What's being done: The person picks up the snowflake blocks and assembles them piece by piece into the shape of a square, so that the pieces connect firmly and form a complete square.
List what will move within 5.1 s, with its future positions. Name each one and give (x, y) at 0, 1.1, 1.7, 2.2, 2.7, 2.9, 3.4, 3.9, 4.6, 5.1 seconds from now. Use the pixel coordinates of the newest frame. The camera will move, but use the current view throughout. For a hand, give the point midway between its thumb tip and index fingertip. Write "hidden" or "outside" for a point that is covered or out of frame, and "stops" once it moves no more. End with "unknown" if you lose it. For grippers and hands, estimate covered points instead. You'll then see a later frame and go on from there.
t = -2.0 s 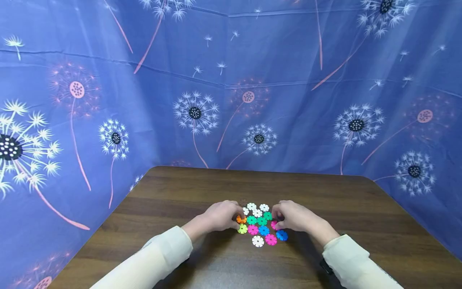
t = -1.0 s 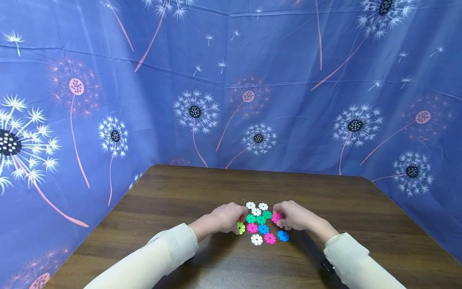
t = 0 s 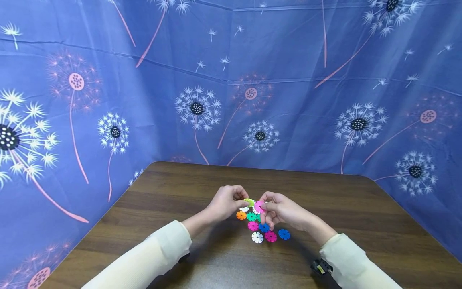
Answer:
blue snowflake block: (284, 234) (284, 234) (284, 234) (284, 234) (279, 224) (273, 215) (270, 213) (269, 212) (267, 209) (261, 210)
left hand: (254, 205) (258, 202) (256, 203) (254, 204) (257, 207) (258, 209) (258, 210) (258, 210) (258, 211) (265, 214)
right hand: (265, 209) (265, 204) (272, 209) (288, 238) (280, 225) (277, 216) (274, 215) (273, 216) (271, 214) (265, 216)

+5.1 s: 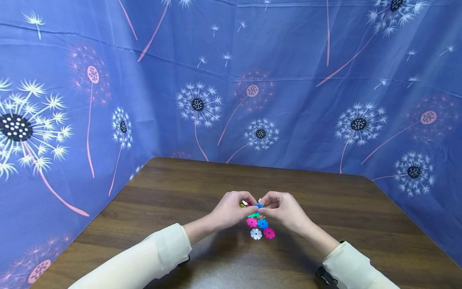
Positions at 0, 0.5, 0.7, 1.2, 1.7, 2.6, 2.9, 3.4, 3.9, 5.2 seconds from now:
yellow snowflake block: (243, 206) hidden hidden hidden hidden hidden hidden hidden hidden (244, 247)
blue snowflake block: (259, 206) (251, 208) (252, 209) (253, 212) (258, 216) (259, 213) (260, 212) (259, 207) hidden (250, 228)
pink snowflake block: (269, 234) (268, 233) (268, 232) (275, 228) (271, 219) (267, 216) (265, 215) (264, 212) (265, 212) (253, 220)
left hand: (263, 210) (256, 211) (257, 211) (257, 214) (260, 217) (262, 215) (262, 215) (262, 212) (263, 216) (254, 223)
right hand: (264, 212) (274, 233) (275, 237) (278, 236) (275, 221) (270, 217) (271, 215) (269, 211) (267, 213) (269, 227)

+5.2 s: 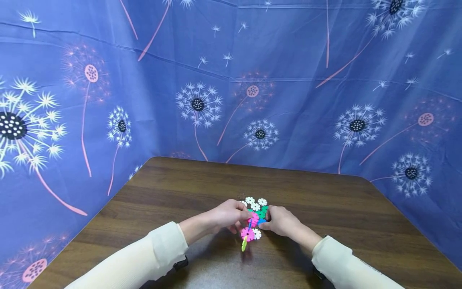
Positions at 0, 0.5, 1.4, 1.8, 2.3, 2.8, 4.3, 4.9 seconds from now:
yellow snowflake block: (244, 245) (242, 244) (245, 236) (247, 234) (247, 235) (249, 239) (241, 243) (244, 244)
pink snowflake block: (248, 234) (245, 234) (246, 226) (248, 225) (248, 226) (248, 230) (242, 235) (244, 235)
blue snowflake block: (250, 226) (248, 224) (248, 218) (250, 218) (250, 218) (246, 221) (240, 226) (244, 227)
pink snowflake block: (253, 218) (251, 217) (250, 213) (251, 211) (252, 213) (246, 217) (240, 221) (243, 222)
blue snowflake block: (262, 222) (265, 227) (259, 214) (259, 212) (259, 212) (254, 214) (250, 217) (252, 219)
white snowflake block: (256, 234) (256, 234) (256, 234) (256, 234) (256, 234) (256, 234) (264, 231) (265, 221)
right hand: (269, 226) (270, 228) (263, 216) (264, 217) (264, 219) (257, 220) (266, 234) (267, 224)

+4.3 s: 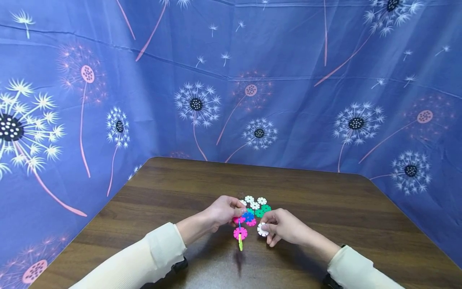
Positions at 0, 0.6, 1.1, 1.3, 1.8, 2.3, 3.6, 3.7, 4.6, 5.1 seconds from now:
yellow snowflake block: (240, 242) (243, 243) (245, 245) (246, 246) (247, 248) (249, 249) (240, 237) (240, 237) (239, 240) (235, 237)
pink snowflake block: (240, 234) (242, 235) (245, 235) (246, 236) (247, 237) (248, 239) (240, 228) (241, 228) (240, 230) (237, 228)
blue snowflake block: (239, 226) (242, 226) (245, 227) (245, 228) (247, 228) (248, 230) (241, 221) (241, 221) (240, 223) (237, 221)
white snowflake block: (263, 230) (264, 220) (262, 218) (263, 218) (265, 219) (265, 221) (258, 210) (258, 211) (258, 213) (255, 212)
pink snowflake block: (251, 222) (251, 222) (251, 222) (251, 222) (251, 222) (251, 222) (251, 222) (251, 222) (267, 237) (268, 212)
left hand: (251, 215) (254, 216) (256, 215) (257, 215) (260, 215) (260, 217) (256, 215) (256, 215) (255, 217) (252, 216)
right hand: (265, 233) (266, 223) (266, 221) (266, 221) (269, 222) (269, 224) (268, 226) (264, 229) (272, 239) (271, 212)

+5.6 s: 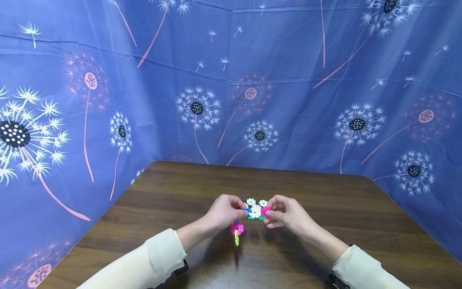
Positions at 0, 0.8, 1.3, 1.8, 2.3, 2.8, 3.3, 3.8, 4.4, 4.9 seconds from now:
pink snowflake block: (238, 230) (238, 228) (237, 229) (238, 230) (238, 230) (236, 230) (228, 230) (229, 232) (230, 233) (234, 234)
white snowflake block: (256, 212) (255, 211) (256, 212) (255, 214) (255, 216) (249, 216) (244, 216) (247, 218) (248, 219) (251, 218)
pink snowflake block: (266, 212) (266, 212) (266, 213) (266, 215) (264, 216) (259, 214) (251, 215) (253, 216) (255, 217) (258, 216)
green snowflake block: (261, 218) (261, 218) (261, 218) (261, 218) (261, 218) (261, 218) (261, 218) (265, 227) (268, 221) (268, 214)
right hand: (271, 214) (271, 215) (270, 216) (270, 220) (267, 221) (262, 220) (272, 220) (268, 232) (270, 223) (271, 217)

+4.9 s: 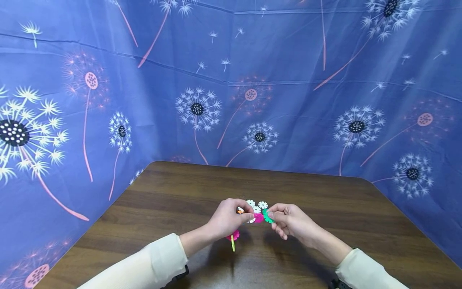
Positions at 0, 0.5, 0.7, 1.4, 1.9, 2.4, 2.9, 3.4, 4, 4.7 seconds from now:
yellow snowflake block: (233, 243) (235, 242) (233, 241) (233, 246) (263, 271) (270, 277) (269, 274) (267, 275) (271, 269) (277, 269)
pink snowflake block: (233, 235) (236, 234) (234, 232) (234, 237) (253, 260) (258, 270) (256, 267) (255, 268) (260, 264) (265, 265)
blue snowflake block: hidden hidden hidden hidden (246, 250) (248, 263) (246, 260) (245, 262) (250, 258) (255, 259)
pink snowflake block: hidden hidden hidden hidden (239, 243) (239, 259) (237, 256) (236, 257) (240, 255) (244, 256)
blue snowflake block: hidden hidden hidden hidden (246, 235) (243, 248) (241, 246) (240, 247) (242, 244) (246, 246)
white snowflake block: (251, 219) hidden hidden hidden (251, 230) (247, 238) (244, 237) (243, 238) (244, 236) (247, 237)
pink snowflake block: (258, 218) (258, 214) (257, 213) (256, 216) (258, 223) (250, 229) stops
green snowflake block: (268, 216) (266, 214) (264, 214) (262, 219) (260, 217) (253, 220) (250, 218) stops
green snowflake block: hidden hidden hidden hidden hidden hidden (269, 216) (273, 226) (265, 219) (258, 225)
left hand: (258, 219) (259, 214) (258, 213) (257, 216) (256, 218) (256, 227) stops
right hand: (271, 218) (269, 215) (268, 215) (266, 217) (264, 217) (262, 219) (280, 225) (279, 231) (269, 226) (264, 232)

